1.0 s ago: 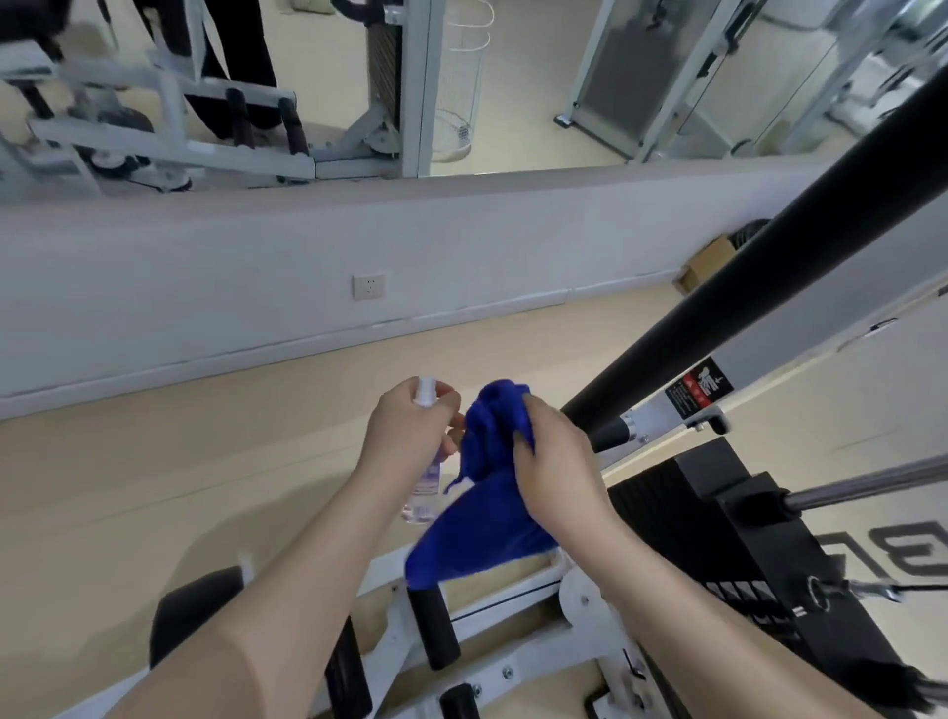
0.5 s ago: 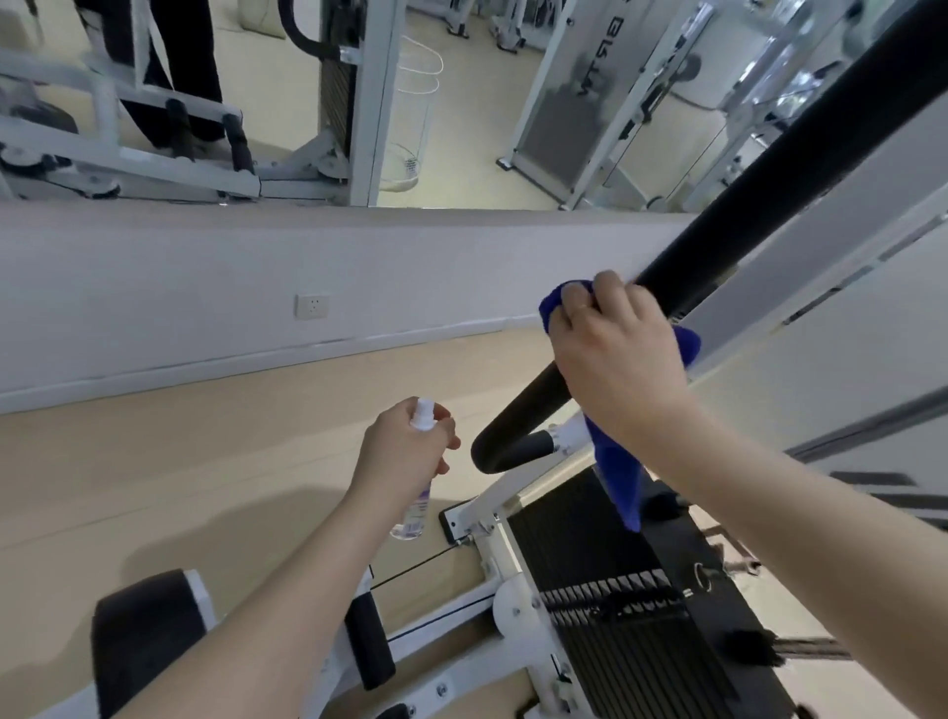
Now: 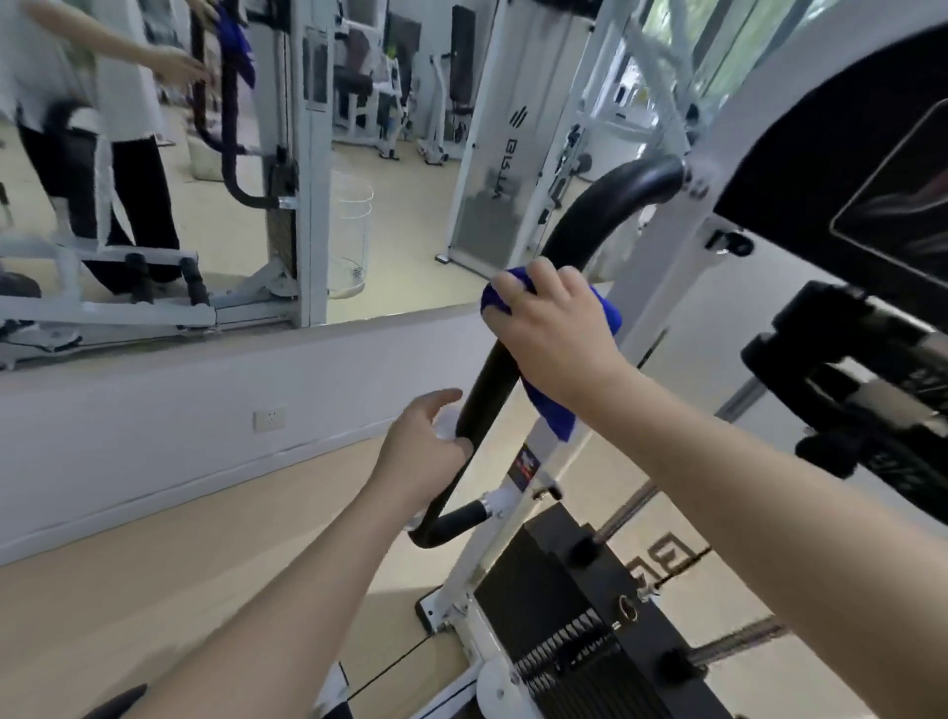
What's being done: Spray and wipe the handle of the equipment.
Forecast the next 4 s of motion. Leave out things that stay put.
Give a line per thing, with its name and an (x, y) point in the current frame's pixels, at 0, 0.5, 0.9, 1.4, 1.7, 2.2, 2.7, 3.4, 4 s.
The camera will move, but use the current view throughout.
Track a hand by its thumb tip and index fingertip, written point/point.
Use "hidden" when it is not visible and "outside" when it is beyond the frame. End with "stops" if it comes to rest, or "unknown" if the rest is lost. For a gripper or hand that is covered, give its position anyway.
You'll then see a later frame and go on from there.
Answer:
small clear spray bottle: (440, 445) (531, 295) (519, 297) (428, 405) (402, 443) (360, 554) (383, 631) outside outside
blue towel: (554, 348) (651, 237) (611, 272) (517, 317) (540, 314) (446, 455) (484, 570) outside outside
left hand: (460, 435)/(466, 384) (549, 285)/(553, 235) (544, 283)/(545, 237) (437, 360)/(447, 337) (423, 395)/(434, 386) (396, 450)/(403, 494) (422, 514)/(430, 562) (566, 710)/(553, 670) outside
right hand: (520, 347)/(509, 330) (717, 161)/(675, 128) (647, 182)/(605, 152) (495, 357)/(476, 340) (555, 287)/(520, 263) (462, 494)/(442, 457) (511, 559)/(488, 547) (587, 711)/(579, 681) outside

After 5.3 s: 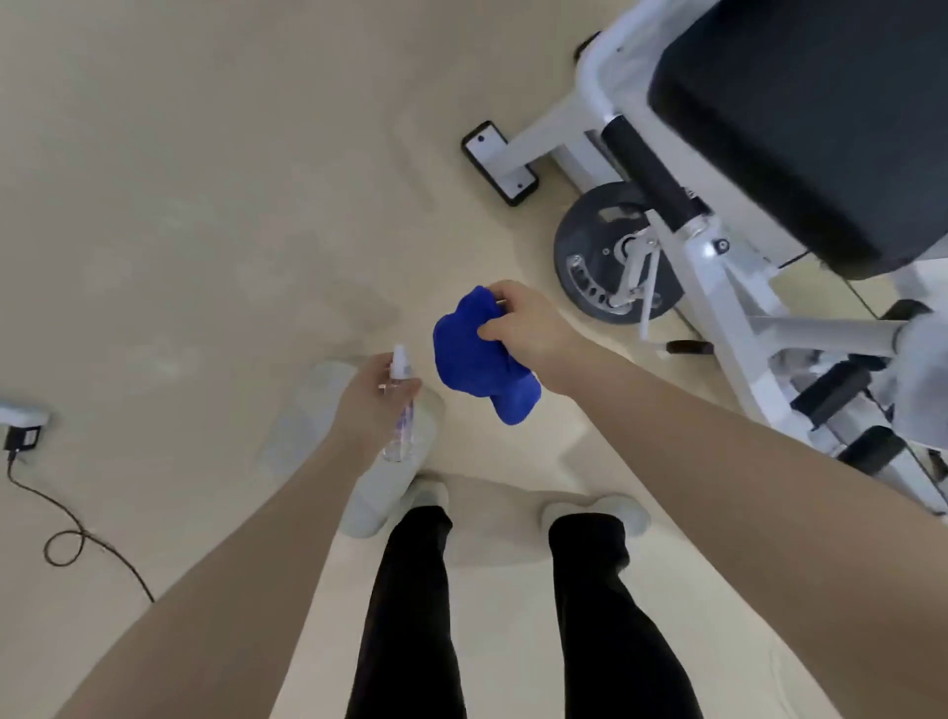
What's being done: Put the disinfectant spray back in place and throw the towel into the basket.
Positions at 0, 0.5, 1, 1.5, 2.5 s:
small clear spray bottle: (398, 405) (342, 414) (326, 414) hidden hidden
blue towel: (480, 356) (427, 389) (452, 401) outside outside
left hand: (415, 381)/(411, 375) (352, 414)/(339, 400) (369, 420)/(367, 405) outside outside
right hand: (486, 330)/(470, 302) (437, 379)/(420, 367) (463, 390)/(455, 378) outside outside

